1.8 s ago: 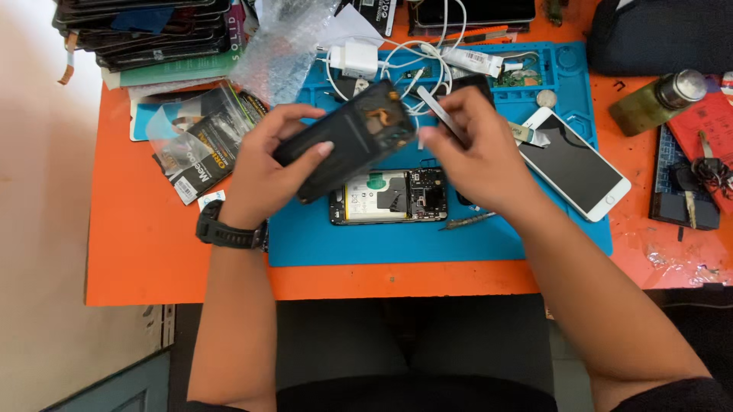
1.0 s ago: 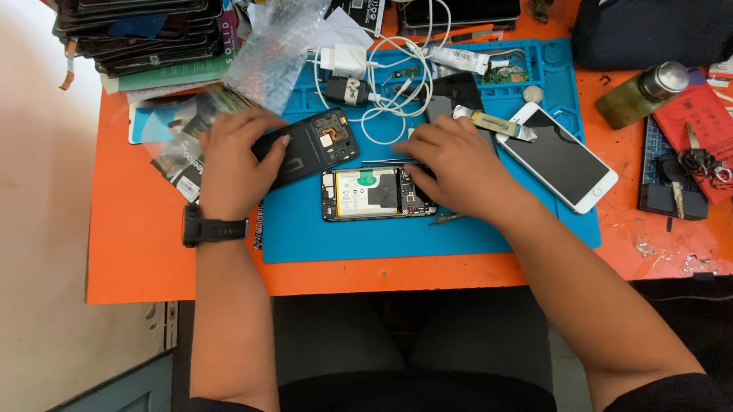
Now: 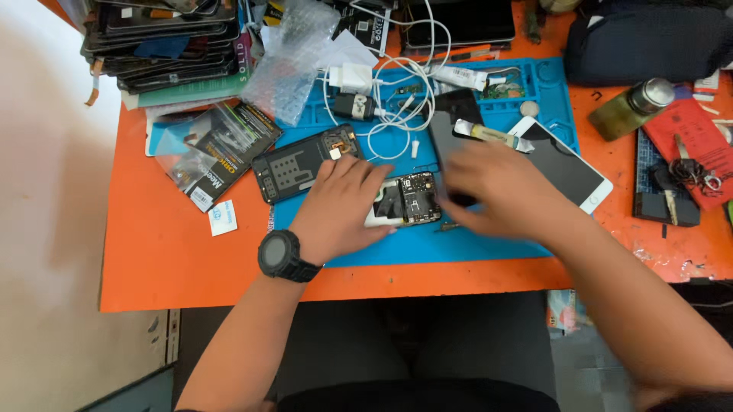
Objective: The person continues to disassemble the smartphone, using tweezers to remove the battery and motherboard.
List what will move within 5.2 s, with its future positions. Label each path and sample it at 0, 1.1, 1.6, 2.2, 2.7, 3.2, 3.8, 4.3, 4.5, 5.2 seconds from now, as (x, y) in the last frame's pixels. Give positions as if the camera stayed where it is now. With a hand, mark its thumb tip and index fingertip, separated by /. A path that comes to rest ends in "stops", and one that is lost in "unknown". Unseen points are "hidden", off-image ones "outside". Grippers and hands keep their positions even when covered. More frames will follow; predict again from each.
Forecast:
opened smartphone with exposed battery: (389, 203) (342, 180) (278, 157) (284, 160) (285, 161) (326, 176) (302, 165) (302, 166) (321, 175) (339, 181)
thin silver screwdriver: (450, 227) (459, 187) (396, 197) (386, 197) (390, 194) (421, 179) (412, 174) (407, 173) (418, 162) (391, 139)
left hand: (389, 224)/(386, 169) (359, 169)/(355, 129) (234, 144)/(277, 110) (229, 144)/(279, 106) (224, 147)/(285, 109) (316, 163)/(320, 104) (284, 148)/(281, 96) (279, 147)/(282, 97) (316, 155)/(312, 103) (341, 156)/(365, 141)
right hand: (441, 203)/(449, 195) (459, 183)/(453, 184) (427, 208)/(404, 189) (397, 202)/(395, 188) (402, 208)/(398, 190) (424, 182)/(406, 159) (410, 184)/(408, 172) (405, 177)/(397, 166) (420, 159)/(425, 158) (388, 134)/(400, 136)

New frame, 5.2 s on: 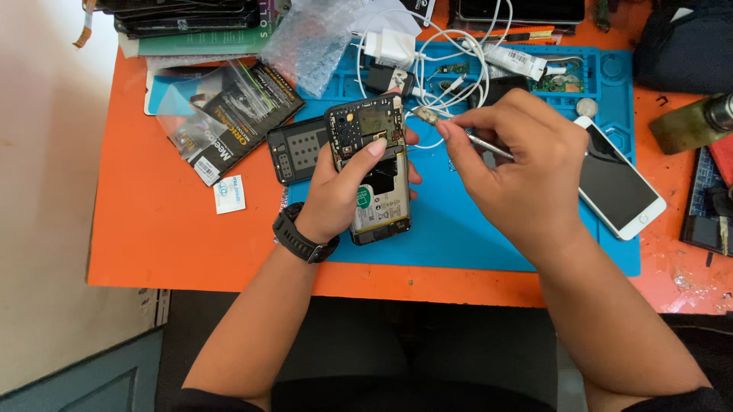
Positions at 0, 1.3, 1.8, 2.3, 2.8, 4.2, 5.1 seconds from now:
opened smartphone with exposed battery: (371, 169) (378, 174) (408, 188) (423, 189) stops
thin silver screwdriver: (467, 135) (472, 135) (501, 148) (507, 142) (507, 145) (514, 141) (526, 161)
left hand: (381, 142)/(407, 126) (389, 144)/(420, 139) (427, 154)/(450, 158) (415, 130)/(465, 156) (401, 130)/(464, 160) (411, 123)/(473, 152) (398, 124)/(461, 149)
right hand: (441, 122)/(454, 127) (448, 123)/(461, 133) (476, 147)/(510, 173) (499, 143)/(505, 147) (499, 145)/(498, 145) (507, 149)/(501, 116) (515, 159)/(501, 147)

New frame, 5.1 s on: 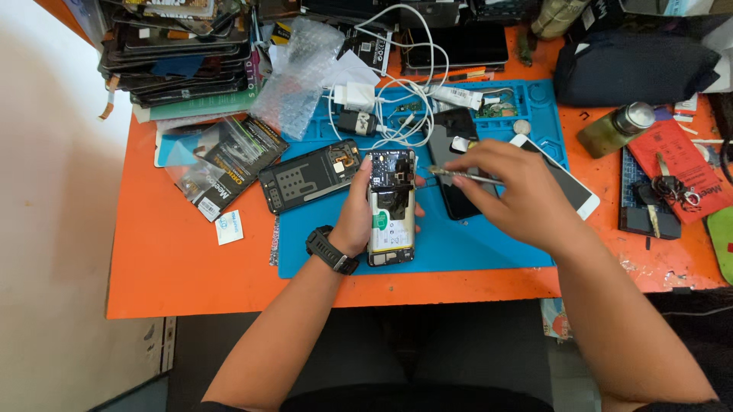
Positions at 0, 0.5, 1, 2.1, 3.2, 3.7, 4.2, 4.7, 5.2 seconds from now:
opened smartphone with exposed battery: (392, 207) (362, 189) (366, 191) (385, 205) stops
thin silver screwdriver: (467, 176) (457, 209) (450, 235) (461, 182) (448, 165) (437, 161) (448, 164) (456, 162) (456, 160)
left hand: (367, 157)/(422, 172) (322, 150)/(383, 147) (326, 151)/(385, 148) (360, 162)/(400, 137) (375, 164)/(413, 145) stops
right hand: (459, 176)/(447, 167) (463, 243)/(435, 232) (467, 243)/(440, 216) (443, 179)/(446, 169) (438, 168)/(441, 162) (443, 167)/(435, 162) (433, 176)/(447, 159) (447, 163)/(448, 146) (441, 168)/(452, 143)

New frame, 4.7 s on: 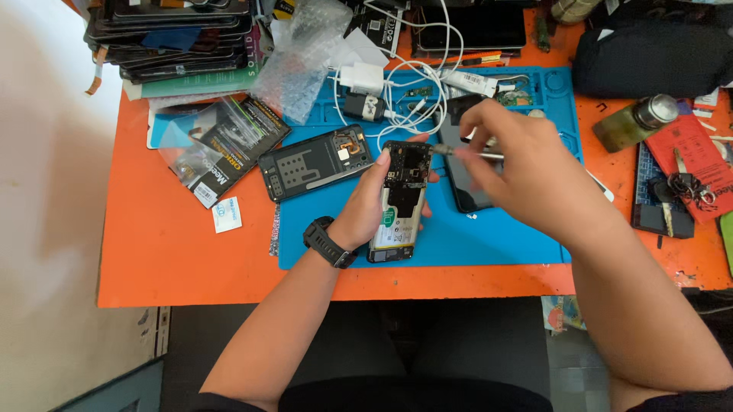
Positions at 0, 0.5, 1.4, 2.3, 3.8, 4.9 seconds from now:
opened smartphone with exposed battery: (400, 201) (399, 200) (398, 200) (373, 181) (395, 198) (393, 197)
thin silver screwdriver: (472, 154) (471, 153) (478, 158) hidden (465, 151) (443, 147)
left hand: (387, 152)/(426, 136) (385, 151)/(425, 135) (383, 150)/(422, 136) (336, 138)/(370, 110) (377, 153)/(418, 134) (378, 148)/(416, 131)
right hand: (462, 155)/(464, 136) (455, 160)/(468, 134) (463, 160)/(459, 153) (474, 246)/(443, 228) (448, 145)/(447, 144) (444, 159)/(447, 146)

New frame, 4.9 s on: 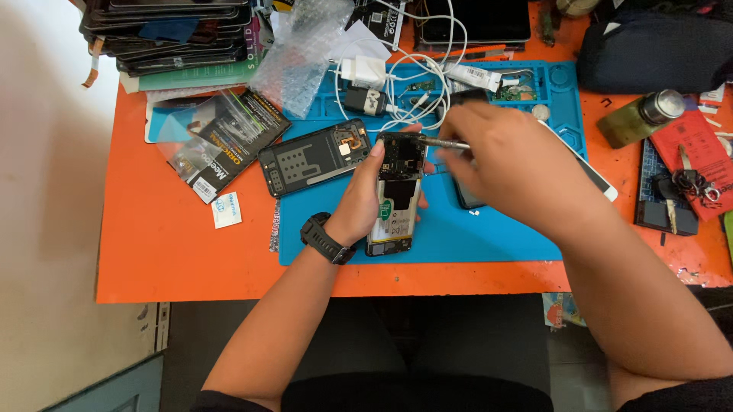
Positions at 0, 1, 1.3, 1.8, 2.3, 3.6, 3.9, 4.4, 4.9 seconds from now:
opened smartphone with exposed battery: (396, 193) (398, 192) (398, 193) (374, 179) (370, 175) (396, 195) (397, 198) stops
thin silver screwdriver: (447, 143) (461, 141) (459, 142) (458, 193) hidden (459, 156) stops
left hand: (382, 144)/(420, 127) (382, 143)/(420, 126) (381, 143)/(419, 128) (341, 133)/(375, 111) (334, 131)/(368, 105) (376, 146)/(422, 128) (384, 146)/(430, 134) (386, 140)/(435, 143) (405, 137)/(414, 147)
right hand: (448, 155)/(451, 142) (444, 153)/(454, 123) (452, 151)/(442, 131) (469, 198)/(454, 187) (467, 237)/(435, 216) (442, 145)/(440, 145) (444, 146)/(442, 145) (449, 155)/(452, 153) (445, 145)/(454, 150)

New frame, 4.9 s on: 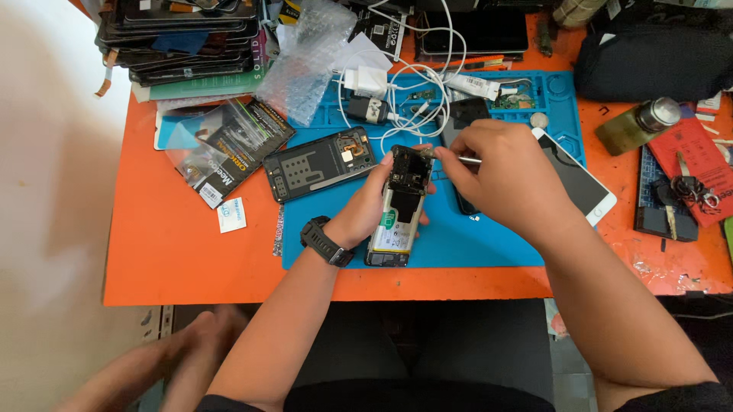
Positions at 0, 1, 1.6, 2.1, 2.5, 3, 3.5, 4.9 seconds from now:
opened smartphone with exposed battery: (400, 206) (398, 204) (398, 204) (401, 205) (400, 205) (400, 204) (396, 187) (387, 185)
thin silver screwdriver: (460, 159) (459, 141) (459, 149) (461, 150) (461, 151) (462, 150) (472, 139) (462, 140)
left hand: (406, 143)/(415, 154) (391, 142)/(434, 170) (389, 148)/(432, 183) (392, 143)/(432, 186) (399, 147)/(430, 179) (396, 144)/(431, 173) (402, 117)/(431, 150) (388, 124)/(423, 130)
right hand: (445, 151)/(454, 156) (439, 140)/(464, 130) (437, 144)/(467, 147) (439, 144)/(468, 152) (439, 142)/(466, 152) (438, 144)/(467, 155) (447, 132)/(470, 138) (451, 136)/(462, 129)

